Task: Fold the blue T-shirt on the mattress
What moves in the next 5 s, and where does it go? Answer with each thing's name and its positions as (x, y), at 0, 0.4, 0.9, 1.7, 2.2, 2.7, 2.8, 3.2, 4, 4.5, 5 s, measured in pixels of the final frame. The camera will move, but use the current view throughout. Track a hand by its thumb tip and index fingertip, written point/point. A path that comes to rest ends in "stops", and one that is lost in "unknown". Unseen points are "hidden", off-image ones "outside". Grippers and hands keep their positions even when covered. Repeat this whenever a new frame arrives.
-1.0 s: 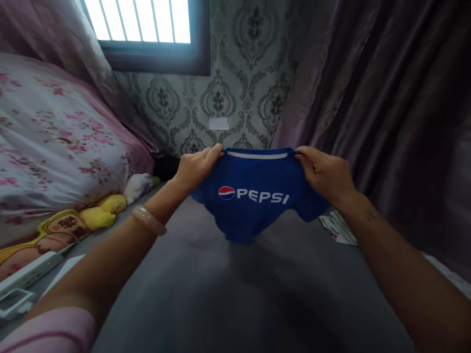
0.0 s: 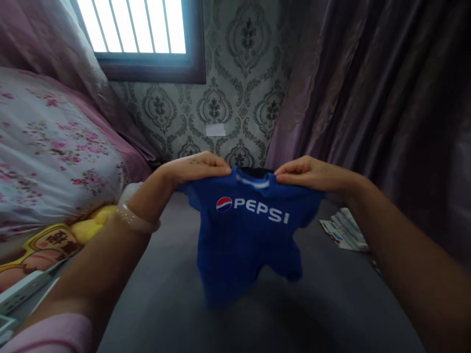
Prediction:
blue Pepsi T-shirt: (249, 233) (249, 207) (262, 219) (251, 202) (261, 218) (288, 267) (284, 272) (246, 293) (241, 281) (242, 276) (244, 274)
left hand: (228, 170)/(223, 178) (229, 152)/(227, 163) (232, 164)/(229, 176) (203, 143)/(209, 148) (200, 136)/(201, 134) (159, 139)/(167, 108) (194, 159)/(196, 143) (226, 212)/(224, 211) (229, 212)/(225, 215) (228, 212)/(221, 214) unknown
right hand: (278, 173)/(273, 177) (279, 169)/(273, 174) (284, 172)/(279, 179) (279, 150)/(275, 147) (338, 139)/(326, 131) outside/(427, 154) (402, 181)/(363, 170) (276, 217)/(273, 219) (263, 218)/(262, 219) (264, 212)/(268, 221) (290, 229)/(290, 232)

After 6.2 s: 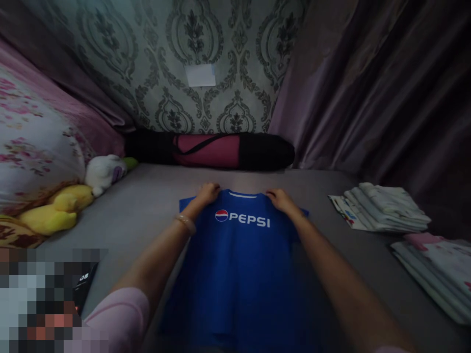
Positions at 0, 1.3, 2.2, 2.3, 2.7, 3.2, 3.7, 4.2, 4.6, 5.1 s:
blue Pepsi T-shirt: (239, 257) (244, 260) (240, 256) (248, 261) (241, 264) (240, 266) (238, 263) (239, 268) (240, 270) (240, 261)
left hand: (218, 190)/(218, 190) (244, 209)/(240, 196) (296, 221)/(292, 210) (294, 217)/(289, 207) (216, 253)/(216, 241) (166, 343)/(167, 310) (154, 321)/(165, 298) (149, 327)/(164, 316) (142, 335)/(157, 336) (241, 310)/(250, 292)
right hand: (271, 194)/(268, 195) (299, 217)/(297, 210) (304, 245)/(296, 236) (306, 251)/(298, 241) outside/(303, 324) (307, 348)/(294, 324) (318, 342)/(307, 324) outside/(305, 345) outside (266, 247)/(261, 232)

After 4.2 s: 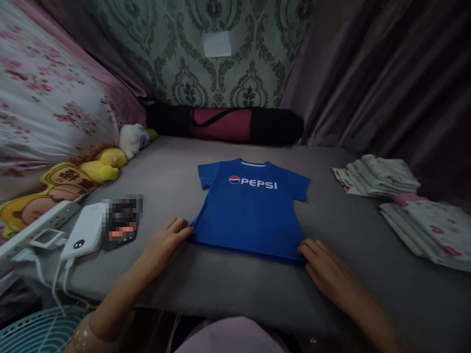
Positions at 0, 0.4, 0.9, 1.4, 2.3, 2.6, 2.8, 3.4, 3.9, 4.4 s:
left hand: (187, 237)/(195, 235) (183, 240)/(192, 244) (251, 233)/(258, 224) (282, 205)/(284, 203) (269, 188)/(271, 181) (265, 195)/(266, 185) (244, 195)/(246, 187) (197, 223)/(195, 226) (190, 223)/(187, 231) (189, 234)/(197, 227)
right hand: (312, 262)/(297, 258) (314, 267)/(306, 270) (272, 198)/(269, 190) (299, 192)/(304, 200) (278, 198)/(277, 187) (280, 232)/(275, 212) (287, 259)/(279, 232) (204, 186)/(207, 182) (215, 171)/(216, 173) (212, 176)/(211, 175)

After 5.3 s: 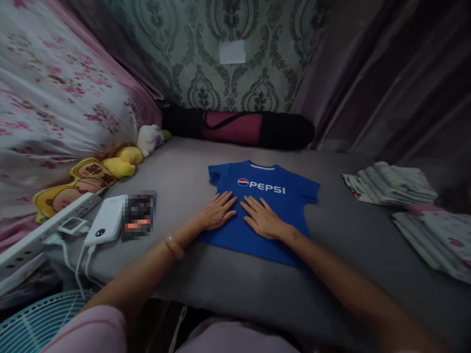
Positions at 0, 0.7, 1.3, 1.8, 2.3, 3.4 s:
blue Pepsi T-shirt: (258, 209) (258, 209) (258, 209) (258, 209) (258, 209) (265, 216)
left hand: (236, 213)/(237, 198) (255, 214)/(255, 200) (234, 239)/(235, 218) (250, 179)/(252, 174) (251, 168)/(247, 162) (300, 181)/(299, 181)
right hand: (244, 218)/(241, 203) (274, 198)/(271, 189) (288, 279)/(277, 245) (264, 182)/(265, 175) (268, 174)/(272, 167) (337, 234)/(329, 235)

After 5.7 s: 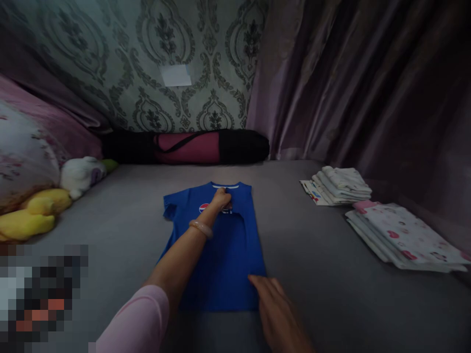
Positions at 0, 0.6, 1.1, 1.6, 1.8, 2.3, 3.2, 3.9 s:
left hand: (233, 195)/(231, 191) (251, 186)/(250, 187) (251, 186)/(250, 189) (253, 186)/(250, 183) (248, 188)/(246, 181) (224, 247)/(228, 235) (245, 288)/(253, 276) (236, 279)/(244, 274)
right hand: (268, 303)/(249, 276) (269, 304)/(251, 289) (268, 304)/(252, 296) (271, 315)/(257, 314) (268, 274)/(258, 256) (242, 258)/(242, 239) (236, 194)/(244, 186) (231, 200)/(232, 189)

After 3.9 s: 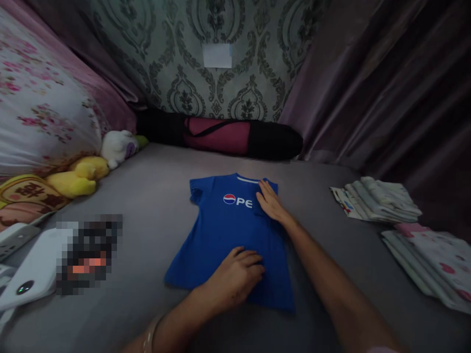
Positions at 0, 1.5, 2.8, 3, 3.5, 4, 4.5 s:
blue Pepsi T-shirt: (237, 233) (236, 236) (237, 237) (243, 239) stops
left hand: (261, 277)/(268, 273) (193, 233)/(187, 237) (203, 240)/(204, 238) (213, 243)/(215, 239) (224, 253)/(225, 248) (224, 256)/(227, 250) (229, 280)/(228, 262)
right hand: (257, 196)/(258, 185) (246, 252)/(244, 243) (221, 176)/(221, 174) (234, 180)/(236, 173) (244, 185)/(252, 183) (240, 199)/(245, 185) (232, 185)/(232, 183)

